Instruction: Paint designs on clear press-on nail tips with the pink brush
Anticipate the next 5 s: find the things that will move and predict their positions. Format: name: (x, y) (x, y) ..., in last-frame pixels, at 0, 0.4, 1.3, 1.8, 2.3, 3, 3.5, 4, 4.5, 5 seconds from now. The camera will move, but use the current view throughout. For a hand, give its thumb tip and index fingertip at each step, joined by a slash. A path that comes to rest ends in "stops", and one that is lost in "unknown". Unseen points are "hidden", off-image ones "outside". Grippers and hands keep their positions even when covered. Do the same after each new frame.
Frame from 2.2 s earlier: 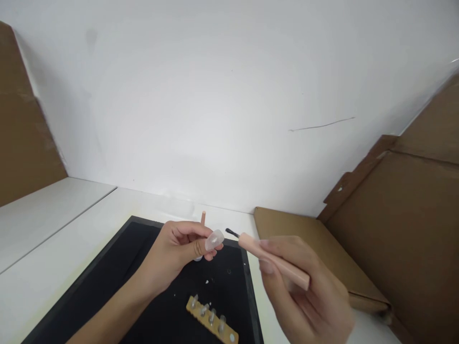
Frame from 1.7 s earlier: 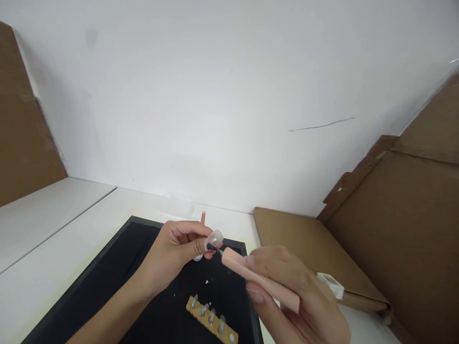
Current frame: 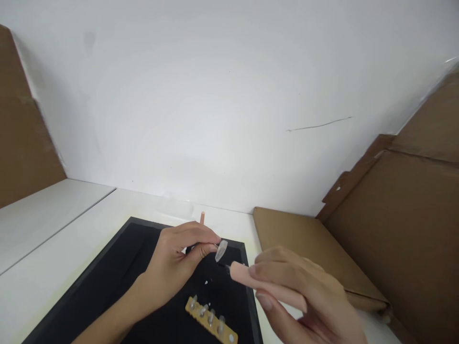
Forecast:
pink-handled nail brush: (264, 284) (265, 270) (265, 275) (266, 272) (265, 267) (265, 274) (276, 265) (263, 272) (260, 273) (266, 276)
clear nail tip on a metal holder: (220, 250) (223, 259) (228, 256) (230, 261) (229, 264) (229, 262) (222, 258) (219, 248) (217, 239) (210, 233)
left hand: (212, 239)/(224, 248) (213, 247)/(225, 257) (221, 254)/(225, 259) (221, 257)/(227, 264) (220, 260)/(226, 266) (221, 254)/(229, 264) (214, 248)/(222, 262) (216, 241)/(219, 263) (217, 238)/(216, 255) (209, 233)/(215, 242)
right hand: (258, 276)/(245, 278) (259, 267)/(244, 256) (260, 272)/(242, 268) (256, 265)/(243, 259) (260, 265)/(247, 254) (259, 268)/(242, 264) (269, 266)/(260, 254) (264, 269)/(245, 264) (263, 274)/(241, 266) (268, 273)/(243, 266)

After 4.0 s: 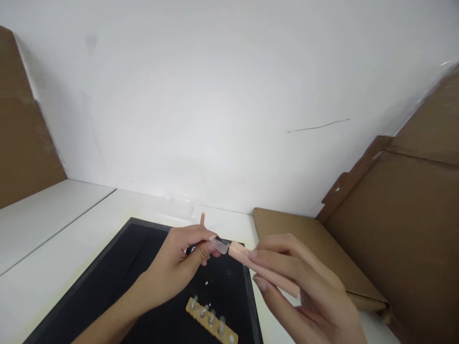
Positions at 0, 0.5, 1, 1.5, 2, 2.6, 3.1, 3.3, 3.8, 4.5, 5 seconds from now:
clear nail tip on a metal holder: (219, 246) (217, 237) (210, 231) (218, 246) (218, 245) (218, 244) (220, 242) (218, 241) (223, 248) (221, 243) (221, 242)
left hand: (215, 239)/(219, 260) (216, 236)/(215, 253) (209, 231)/(214, 240) (215, 239)/(219, 260) (213, 237)/(219, 258) (213, 238)/(215, 257) (215, 237)/(218, 254) (213, 235)/(216, 253) (216, 243)/(218, 262) (216, 241)/(217, 257) (215, 240)/(218, 255)
right hand: (261, 265)/(242, 259) (260, 269)/(239, 261) (264, 268)/(241, 261) (261, 268)/(241, 259) (260, 271)/(237, 263) (262, 270)/(246, 259) (259, 273)/(237, 262) (260, 276)/(239, 268) (258, 270)/(240, 258) (259, 273)/(240, 264) (260, 274)/(239, 265)

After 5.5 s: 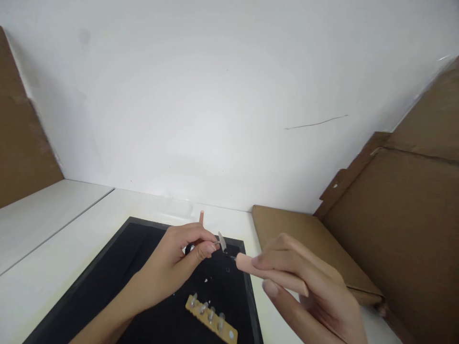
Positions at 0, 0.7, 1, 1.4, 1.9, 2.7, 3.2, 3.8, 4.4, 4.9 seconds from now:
pink-handled nail brush: (268, 273) (268, 273) (268, 271) (265, 268) (264, 264) (262, 267) (262, 269) (264, 269) (265, 265) (263, 262)
clear nail tip on a metal holder: (222, 242) (226, 251) (226, 252) (227, 257) (224, 250) (222, 246) (223, 246) (224, 249) (225, 251) (223, 252)
left hand: (216, 239)/(218, 254) (221, 248)/(221, 263) (220, 250)/(221, 266) (222, 253)/(222, 268) (218, 245)/(221, 261) (214, 239)/(218, 257) (215, 242)/(217, 261) (217, 243)/(218, 261) (218, 250)/(218, 264) (217, 251)/(217, 266)
right hand: (265, 276)/(245, 267) (264, 273)/(244, 262) (262, 273)/(246, 259) (260, 270)/(245, 257) (257, 266)/(243, 249) (262, 270)/(245, 261) (261, 274)/(244, 260) (262, 270)/(248, 261) (258, 263)/(254, 256) (257, 259)/(256, 261)

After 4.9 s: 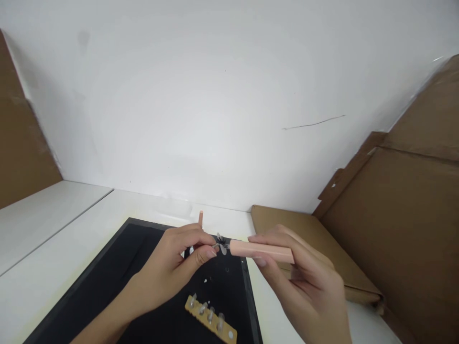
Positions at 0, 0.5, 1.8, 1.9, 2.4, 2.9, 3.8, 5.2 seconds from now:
pink-handled nail brush: (258, 251) (259, 249) (260, 250) (254, 250) (248, 245) (252, 237) (251, 252) (254, 256)
clear nail tip on a metal holder: (221, 245) (220, 245) (213, 236) (216, 237) (216, 231) (211, 226) (214, 235) (217, 240)
left hand: (214, 243)/(214, 258) (213, 243)/(214, 257) (206, 229)/(210, 246) (210, 231)/(210, 249) (211, 228)/(214, 242) (210, 226)/(212, 233) (210, 231)/(213, 238) (209, 232)/(214, 244)
right hand: (253, 248)/(252, 250) (254, 243)/(250, 244) (254, 253)/(244, 238) (248, 253)/(238, 237) (247, 246)/(235, 245) (240, 231)/(245, 244) (245, 244)/(245, 250) (246, 247)/(246, 253)

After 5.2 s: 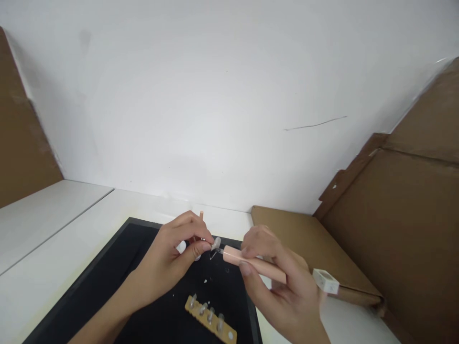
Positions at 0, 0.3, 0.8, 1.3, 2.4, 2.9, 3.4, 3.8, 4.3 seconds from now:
left hand: (207, 237)/(213, 250) (207, 240)/(212, 254) (205, 241)/(210, 255) (205, 232)/(214, 244) (206, 241)/(215, 253) (205, 230)/(215, 241) (207, 237)/(216, 247) (206, 236)/(215, 245) (205, 230)/(215, 239)
right hand: (243, 254)/(243, 261) (245, 250)/(247, 258) (249, 248)/(250, 256) (244, 260)/(243, 269) (248, 243)/(247, 253) (245, 261)/(245, 273) (247, 252)/(245, 265) (249, 251)/(248, 263) (246, 258)/(245, 271)

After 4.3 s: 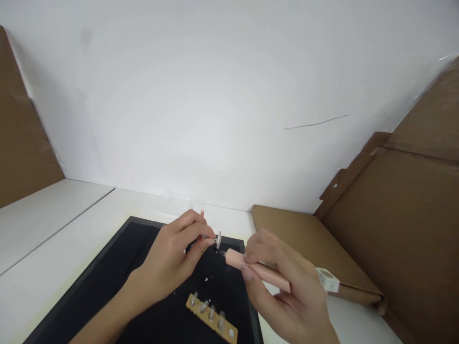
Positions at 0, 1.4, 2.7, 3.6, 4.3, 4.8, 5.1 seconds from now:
pink-handled nail brush: (255, 269) (259, 266) (253, 264) (256, 264) (245, 254) (245, 256) (254, 261)
clear nail tip on a metal holder: (218, 240) (214, 239) (216, 239) (214, 236) (215, 232) stops
left hand: (207, 231)/(216, 240) (204, 232)/(212, 240) (205, 234)/(214, 241) (205, 231)/(212, 240) (219, 234)/(217, 248) (214, 231)/(214, 242) (214, 232)/(215, 245)
right hand: (247, 259)/(247, 272) (252, 259)/(250, 265) (249, 258)/(246, 265) (250, 255)/(249, 262) (241, 247)/(235, 249) (241, 249)/(236, 253) (246, 253)/(243, 258)

